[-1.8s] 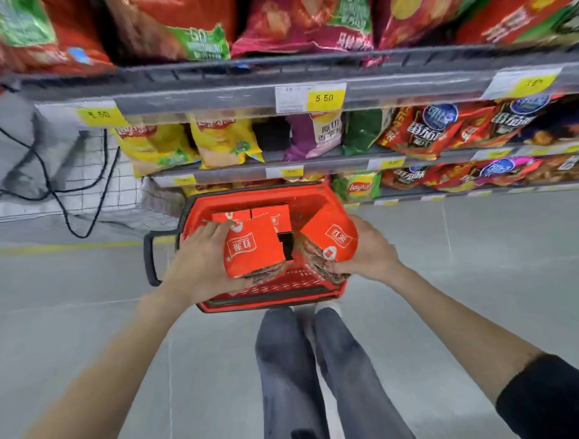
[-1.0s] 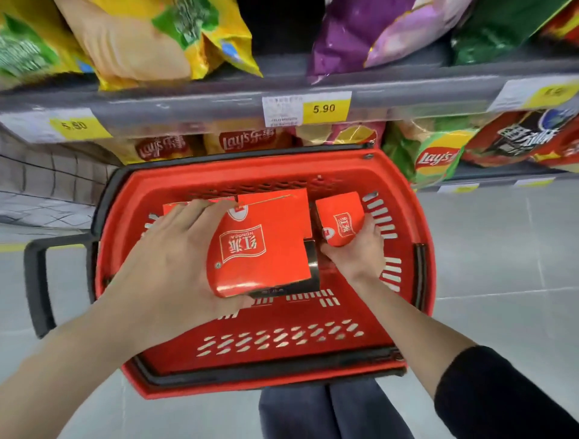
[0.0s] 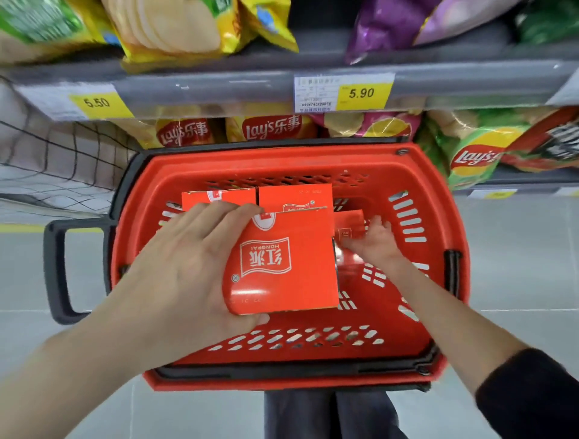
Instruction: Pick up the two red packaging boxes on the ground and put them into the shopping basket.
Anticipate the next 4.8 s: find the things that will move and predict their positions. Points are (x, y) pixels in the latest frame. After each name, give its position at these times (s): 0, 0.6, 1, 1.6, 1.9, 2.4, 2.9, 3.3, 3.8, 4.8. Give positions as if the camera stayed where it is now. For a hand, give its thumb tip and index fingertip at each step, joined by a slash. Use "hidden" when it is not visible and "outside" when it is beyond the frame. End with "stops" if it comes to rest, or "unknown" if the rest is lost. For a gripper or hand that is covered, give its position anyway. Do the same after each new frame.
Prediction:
red packaging box: (349, 232) (378, 249) (378, 249) hidden hidden hidden hidden hidden hidden hidden
red packaging box: (282, 261) (399, 325) (408, 343) (397, 229) (372, 225) (368, 227) (381, 240) (381, 240) (381, 240) hidden
left hand: (273, 328)/(253, 211) (372, 406)/(358, 276) (385, 406)/(373, 281) (293, 358)/(281, 337) stops
right hand: (335, 240)/(369, 217) (428, 401)/(397, 271) (430, 413)/(409, 288) (371, 264)/(439, 231) (344, 248)/(399, 234) (344, 249)/(401, 232) outside unknown

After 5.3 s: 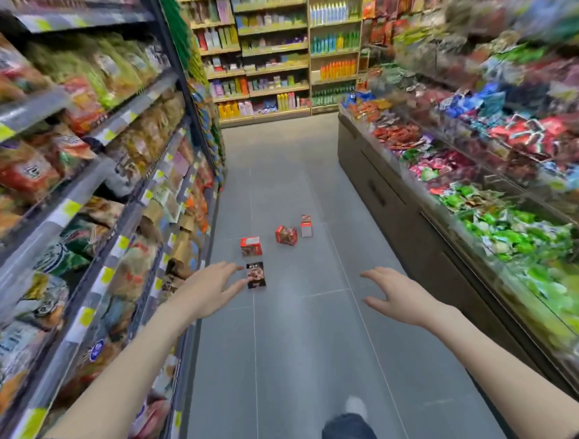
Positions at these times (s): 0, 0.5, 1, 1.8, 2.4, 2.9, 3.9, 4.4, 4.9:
red packaging box: (286, 235) (286, 235) (286, 235) (286, 235) (286, 235) (281, 234) (303, 239) (315, 239) (318, 240)
left hand: (245, 278)/(242, 265) (264, 187)/(261, 185) (251, 155)/(246, 159) (263, 204)/(261, 207) (270, 227)/(268, 228) (293, 229)/(297, 223) (300, 235)/(299, 227) (306, 215)/(300, 213) (310, 217)/(305, 217)
right hand: (362, 294)/(360, 269) (325, 180)/(324, 172) (288, 151)/(288, 149) (287, 198)/(286, 195) (289, 221)/(289, 218) (300, 223)/(299, 220) (302, 235)/(302, 228) (313, 235)/(314, 227) (317, 228)/(319, 233)

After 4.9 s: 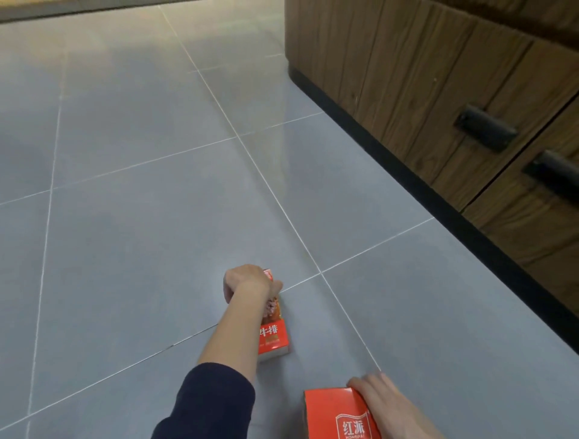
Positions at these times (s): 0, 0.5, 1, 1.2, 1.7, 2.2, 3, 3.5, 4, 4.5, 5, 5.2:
red packaging box: (340, 415) (327, 414) outside hidden hidden hidden hidden hidden hidden hidden hidden hidden
red packaging box: (270, 321) (237, 383) outside hidden hidden hidden hidden hidden hidden hidden hidden hidden
left hand: (274, 282)/(252, 282) (245, 388)/(216, 340) outside unknown
right hand: (348, 405)/(347, 403) outside/(318, 369) outside/(202, 380) unknown

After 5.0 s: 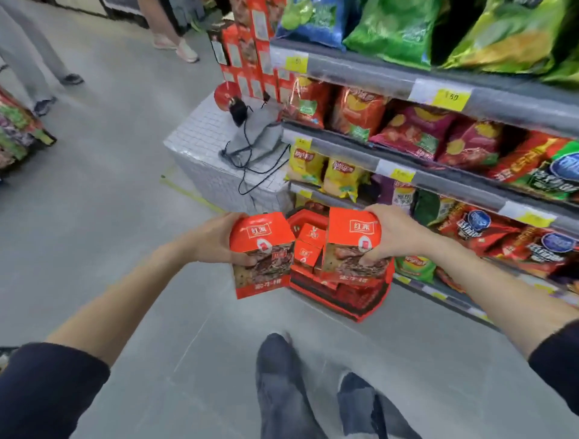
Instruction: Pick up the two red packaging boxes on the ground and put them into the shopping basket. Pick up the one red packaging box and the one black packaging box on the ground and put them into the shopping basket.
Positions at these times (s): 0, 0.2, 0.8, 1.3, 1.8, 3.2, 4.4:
red packaging box: (355, 244) (347, 230) (341, 224) (342, 232) (340, 227) hidden hidden
red packaging box: (262, 253) (264, 223) (293, 208) (317, 220) (316, 216) hidden hidden
left hand: (260, 261)/(252, 219) (257, 231)/(262, 195) (283, 217)/(296, 190) (311, 229)/(320, 207) (312, 226)/(320, 200) outside unknown
right hand: (359, 263)/(361, 220) (345, 248)/(361, 216) (334, 236)/(361, 210) (338, 242)/(354, 221) (337, 239)/(352, 210) unknown

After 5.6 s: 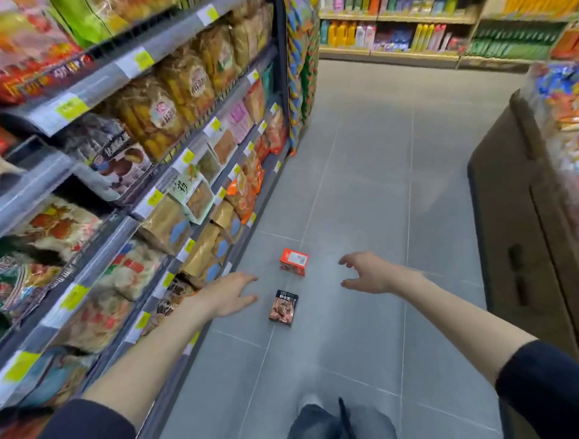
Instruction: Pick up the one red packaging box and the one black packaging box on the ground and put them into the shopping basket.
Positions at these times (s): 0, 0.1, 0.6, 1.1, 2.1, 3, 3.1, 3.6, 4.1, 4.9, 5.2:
red packaging box: (294, 262) (294, 262) (294, 262) (294, 262) (294, 262) (295, 263) (294, 263) (287, 269) (287, 273) (237, 227) (153, 238)
black packaging box: (283, 307) (283, 307) (283, 307) (285, 309) (292, 291) (320, 288) (320, 288) (320, 287) (319, 286) (282, 216) (211, 197)
left hand: (258, 293)/(256, 273) (259, 280)/(257, 263) (269, 289)/(267, 277) (276, 322)/(286, 299) (288, 285)/(291, 281) (289, 266)/(291, 250) (287, 268)/(289, 251) (297, 278)/(298, 257) (287, 278)/(285, 262) (237, 228)/(228, 206) (151, 239)/(115, 207)
right hand: (341, 279)/(341, 259) (331, 267)/(331, 249) (314, 266)/(311, 255) (312, 286)/(309, 276) (296, 295)/(292, 275) (324, 290)/(321, 277) (324, 290)/(321, 277) (324, 290)/(321, 277) (323, 289)/(321, 276) (289, 211)/(281, 196) (225, 192)/(202, 171)

